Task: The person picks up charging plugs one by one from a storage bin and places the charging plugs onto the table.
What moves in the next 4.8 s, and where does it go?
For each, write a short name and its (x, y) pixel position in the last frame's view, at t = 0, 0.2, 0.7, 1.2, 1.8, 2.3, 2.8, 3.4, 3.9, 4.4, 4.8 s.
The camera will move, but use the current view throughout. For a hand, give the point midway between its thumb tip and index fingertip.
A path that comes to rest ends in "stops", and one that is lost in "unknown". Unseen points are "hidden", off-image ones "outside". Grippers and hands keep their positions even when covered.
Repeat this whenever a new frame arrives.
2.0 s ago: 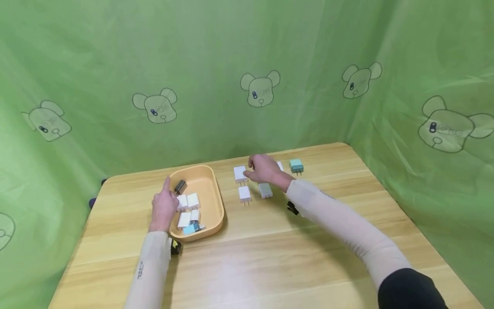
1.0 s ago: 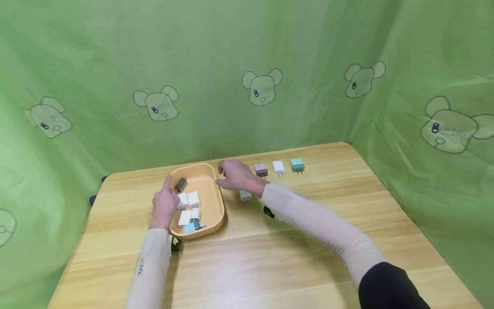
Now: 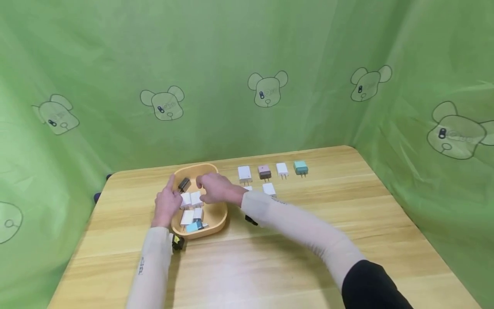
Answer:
white charging plug: (196, 198) (196, 198) (195, 199) (195, 200) (196, 202) (199, 199) (199, 196) (203, 193) (213, 184) (233, 176) (258, 170)
right hand: (213, 192) (210, 195) (210, 201) (211, 203) (211, 202) (213, 202) (214, 196) (218, 194) (228, 186) (247, 179) (270, 173)

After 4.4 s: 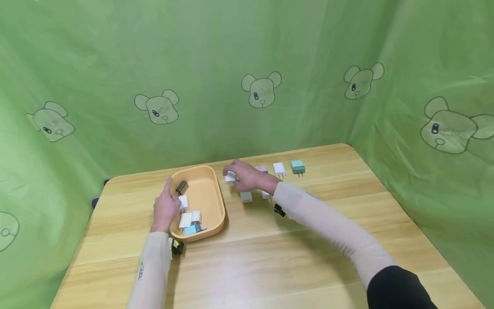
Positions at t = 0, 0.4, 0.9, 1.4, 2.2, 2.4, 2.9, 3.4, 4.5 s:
white charging plug: (230, 178) (255, 171) (271, 172) (278, 179) (284, 189) stops
right hand: (244, 180) (267, 173) (283, 172) (291, 179) (299, 190) (299, 190) (297, 188) (281, 170) (221, 172)

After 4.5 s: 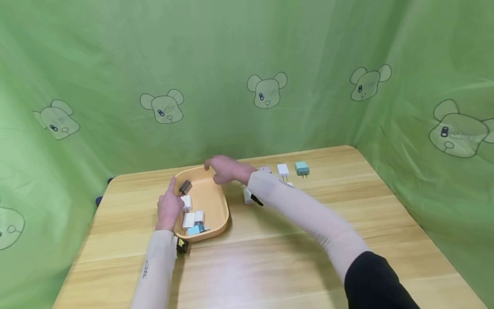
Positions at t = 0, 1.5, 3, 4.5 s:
black charging plug: (185, 187) (181, 189) hidden (204, 169)
right hand: (225, 172) (197, 191) (203, 190) (218, 174)

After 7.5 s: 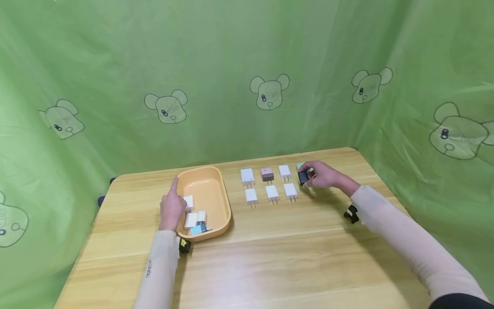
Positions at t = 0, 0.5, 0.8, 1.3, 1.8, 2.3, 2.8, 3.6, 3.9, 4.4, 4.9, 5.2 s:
black charging plug: (303, 177) (310, 184) (311, 186) stops
right hand: (313, 178) (320, 185) (321, 188) (322, 188) (323, 178) (298, 167) (261, 170) (215, 192) (211, 203) (211, 213) (212, 217) (213, 218)

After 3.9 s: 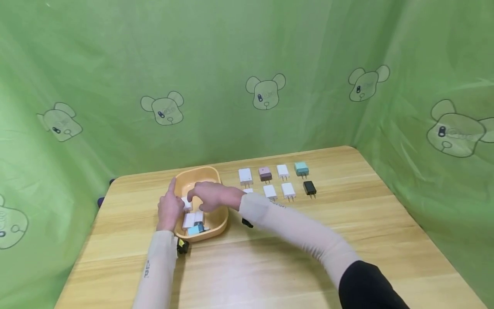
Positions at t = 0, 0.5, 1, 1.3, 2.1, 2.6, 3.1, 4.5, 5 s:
white and gray charging plug: (198, 217) (198, 217) (198, 218) (199, 217) (200, 213) (204, 201) (208, 195) (242, 200) (250, 209)
right hand: (209, 203) (208, 214) (209, 217) (210, 218) (214, 211) (218, 203) (222, 196) (257, 203) (264, 212)

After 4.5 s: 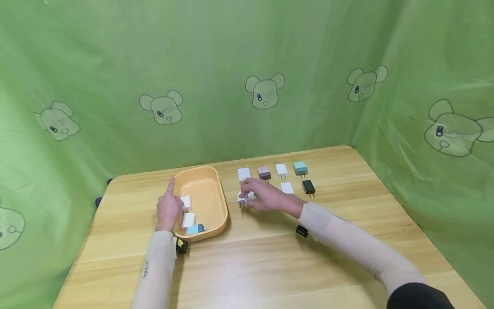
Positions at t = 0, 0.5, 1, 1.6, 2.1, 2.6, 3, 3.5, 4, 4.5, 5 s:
white and gray charging plug: (242, 199) (250, 208) (252, 216) (253, 215) (252, 215) (252, 216) (252, 216) (252, 216) (252, 216) hidden hidden
right hand: (256, 202) (264, 211) (266, 219) (267, 218) (266, 218) (264, 209) (254, 193) (232, 194) (214, 204) (209, 217) (207, 224)

